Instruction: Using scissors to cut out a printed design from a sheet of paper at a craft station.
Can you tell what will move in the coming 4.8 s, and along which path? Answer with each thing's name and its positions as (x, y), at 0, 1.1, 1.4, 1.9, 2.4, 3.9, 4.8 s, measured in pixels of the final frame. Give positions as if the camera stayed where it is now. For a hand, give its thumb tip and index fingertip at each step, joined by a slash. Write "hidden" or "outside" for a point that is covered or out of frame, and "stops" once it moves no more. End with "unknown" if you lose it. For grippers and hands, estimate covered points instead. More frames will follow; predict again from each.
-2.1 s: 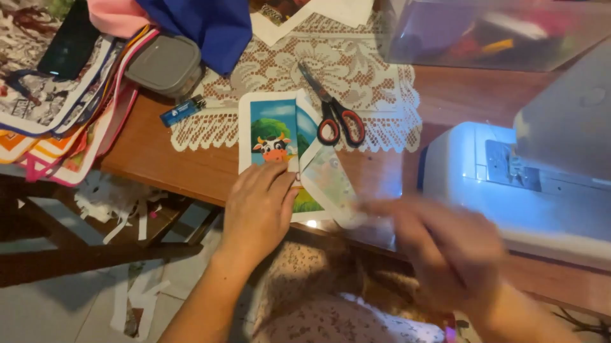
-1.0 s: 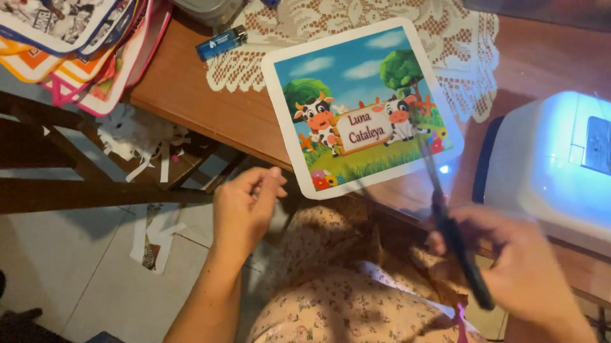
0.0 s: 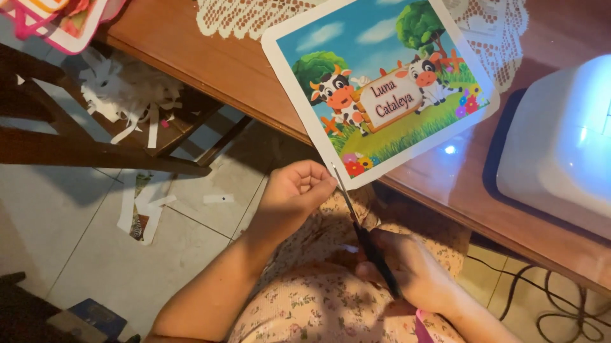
cow-print fabric square with white border: (380, 86) (382, 92) (384, 95) (382, 102) (380, 103) (371, 112) (368, 107)
black and red scissors: (362, 232) (366, 235) (370, 241) (367, 234) (365, 233) (351, 222) (340, 215)
left hand: (336, 181)/(331, 192) (340, 187)/(334, 198) (341, 192)/(335, 201) (346, 208)/(343, 215) (344, 210)/(342, 215) (342, 224)/(334, 230) (319, 194)/(315, 201)
right hand: (355, 269)/(370, 267) (362, 269)/(391, 277) (364, 272)/(394, 284) (363, 276)/(392, 274) (366, 271)/(404, 277) (351, 260)/(400, 254) (340, 257)/(379, 255)

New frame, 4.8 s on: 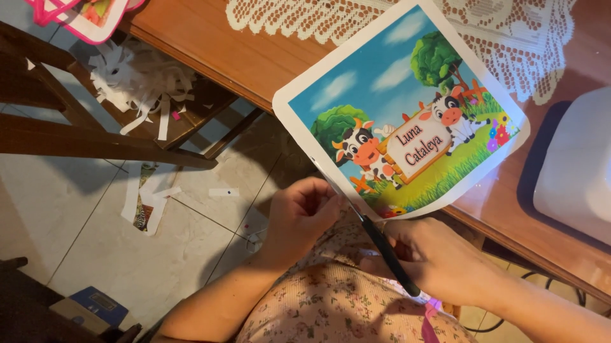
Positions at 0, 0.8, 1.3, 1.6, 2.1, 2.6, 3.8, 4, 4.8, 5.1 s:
cow-print fabric square with white border: (402, 112) (402, 111) (401, 114) (400, 116) (398, 119) (398, 119) (399, 121) (396, 124) (393, 128) (388, 130)
black and red scissors: (366, 223) (360, 213) (356, 213) (348, 208) (340, 203) (334, 198) (314, 180) (312, 179) (305, 174) (301, 173)
left hand: (343, 200)/(339, 206) (343, 206)/(337, 215) (343, 210)/(339, 216) (341, 211)/(336, 218) (344, 212)/(327, 222) (338, 212)/(321, 223) (343, 216)/(347, 216) (341, 214)/(346, 215) (339, 208)/(337, 221) (325, 198)/(318, 200)
right hand: (361, 265)/(403, 265) (357, 256)/(406, 258) (356, 254)/(405, 257) (346, 251)/(405, 243) (341, 247)/(400, 242) (334, 239)/(390, 246) (316, 224)/(361, 229) (320, 221)/(359, 227) (331, 209)/(350, 221) (324, 217)/(346, 218)

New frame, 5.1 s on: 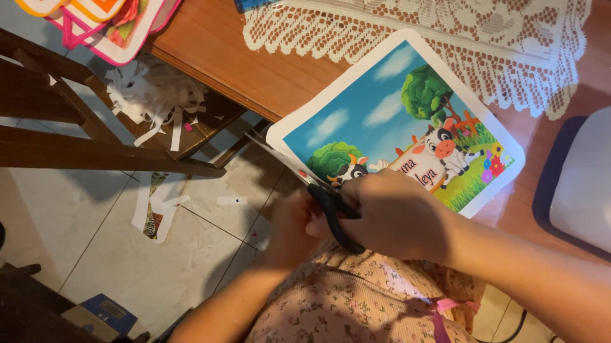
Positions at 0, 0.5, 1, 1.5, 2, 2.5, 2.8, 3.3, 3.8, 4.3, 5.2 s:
cow-print fabric square with white border: (396, 141) (386, 124) (398, 83) (412, 79) (421, 81) (414, 97) (413, 103) (409, 106) (410, 110) (398, 118) (411, 84)
black and red scissors: (311, 185) (394, 122) (447, 39) (519, 59) (599, 72) (461, 167) (447, 173) (438, 169) (441, 176) (448, 179) (491, 155)
left hand: (334, 208)/(327, 210) (309, 162)/(296, 138) (279, 149)/(263, 116) (304, 147)/(297, 105) (322, 155)/(342, 131) (374, 158)/(390, 147) (393, 158)/(405, 154) (400, 156)/(401, 155) (402, 159)/(405, 156) (394, 150)/(380, 157) (359, 121)/(387, 96)
right hand: (335, 228)/(356, 229) (415, 166)/(439, 143) (422, 88)/(469, 74) (471, 102)/(500, 90) (508, 124)/(527, 115) (456, 221)/(479, 189) (446, 226)/(483, 205) (439, 220)/(481, 199) (453, 224)/(497, 209) (456, 224)/(503, 214) (471, 204)/(487, 176)

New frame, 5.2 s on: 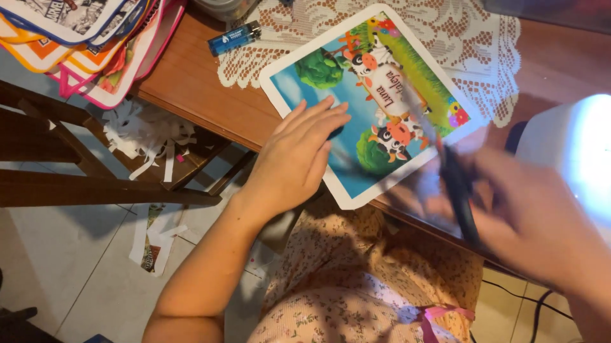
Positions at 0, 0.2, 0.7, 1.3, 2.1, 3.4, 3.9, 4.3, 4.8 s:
cow-print fabric square with white border: (370, 107) (368, 106) (367, 114) (357, 141) (355, 153) (356, 158) (357, 157) (359, 159) (360, 154)
black and red scissors: (446, 164) (415, 267) (444, 198) (418, 192) (419, 200) (414, 196) (413, 187) (429, 183) (420, 161)
left hand: (325, 142)/(347, 119) (314, 189)/(354, 161) (357, 184)/(370, 177) (361, 185)/(381, 178) (369, 188)/(364, 191) (367, 190)/(361, 186) (369, 187)/(372, 178) (353, 161)/(351, 162) (343, 199)/(342, 201)
right hand: (433, 210)/(448, 183) (466, 282)/(459, 244) (447, 250)/(472, 216) (427, 241)/(461, 219) (441, 243)/(478, 227) (454, 235)/(478, 219) (457, 220)/(477, 211) (424, 237)/(472, 224) (417, 199)/(436, 165)

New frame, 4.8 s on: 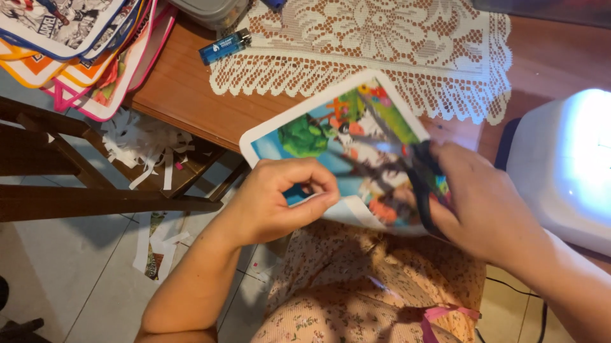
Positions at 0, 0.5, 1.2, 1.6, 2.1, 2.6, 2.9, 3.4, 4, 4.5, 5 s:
cow-print fabric square with white border: (351, 152) (348, 135) (366, 124) (368, 120) (368, 120) (367, 119) (367, 120) (367, 123) (367, 124) (367, 127) (367, 131)
black and red scissors: (411, 157) (401, 97) (443, 124) (415, 266) (389, 255) (385, 253) (386, 253) (387, 256) (388, 258) (383, 256) (380, 255)
left hand: (333, 198)/(333, 199) (309, 193)/(315, 203) (325, 204)/(359, 216) (296, 193)/(334, 200) (342, 222)/(345, 221) (349, 224)/(349, 228) (349, 226)/(349, 229) (349, 227)/(347, 234) (350, 232)/(348, 237) (352, 237)/(346, 244) (352, 240)/(342, 248)
right hand: (408, 195)/(427, 161) (385, 138)/(420, 112) (405, 176)/(412, 165) (428, 311)/(424, 285) (388, 290)/(407, 285) (384, 286)/(410, 281) (385, 286)/(419, 281) (389, 291)/(426, 288) (391, 296)/(431, 297) (385, 295)/(422, 294) (385, 294)/(426, 294)

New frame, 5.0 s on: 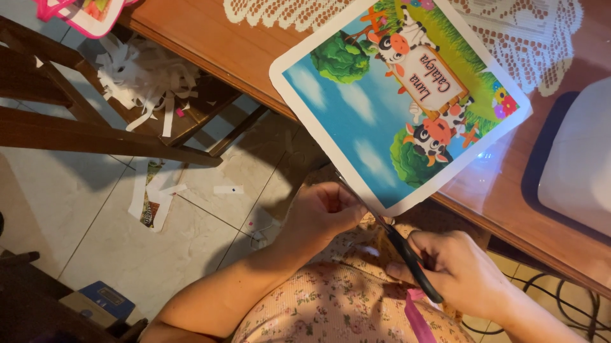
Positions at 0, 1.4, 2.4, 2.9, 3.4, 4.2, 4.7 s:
cow-print fabric square with white border: (400, 92) (383, 84) (410, 73) (413, 89) (417, 103) (421, 114) (425, 122)
black and red scissors: (390, 230) outside outside (484, 196) (462, 191) (469, 201) (465, 200)
left hand: (365, 210)/(354, 218) (321, 145)/(322, 136) (433, 172)/(445, 178) (440, 145)/(437, 152) (437, 174)/(448, 160) (438, 165)/(443, 161) (438, 158)/(438, 154)
right hand: (390, 268)/(434, 273) (527, 216)/(544, 213) (534, 266)/(546, 258) (488, 248)/(512, 230) (477, 245)/(500, 228) (483, 254)/(518, 243) (492, 252)/(506, 236)

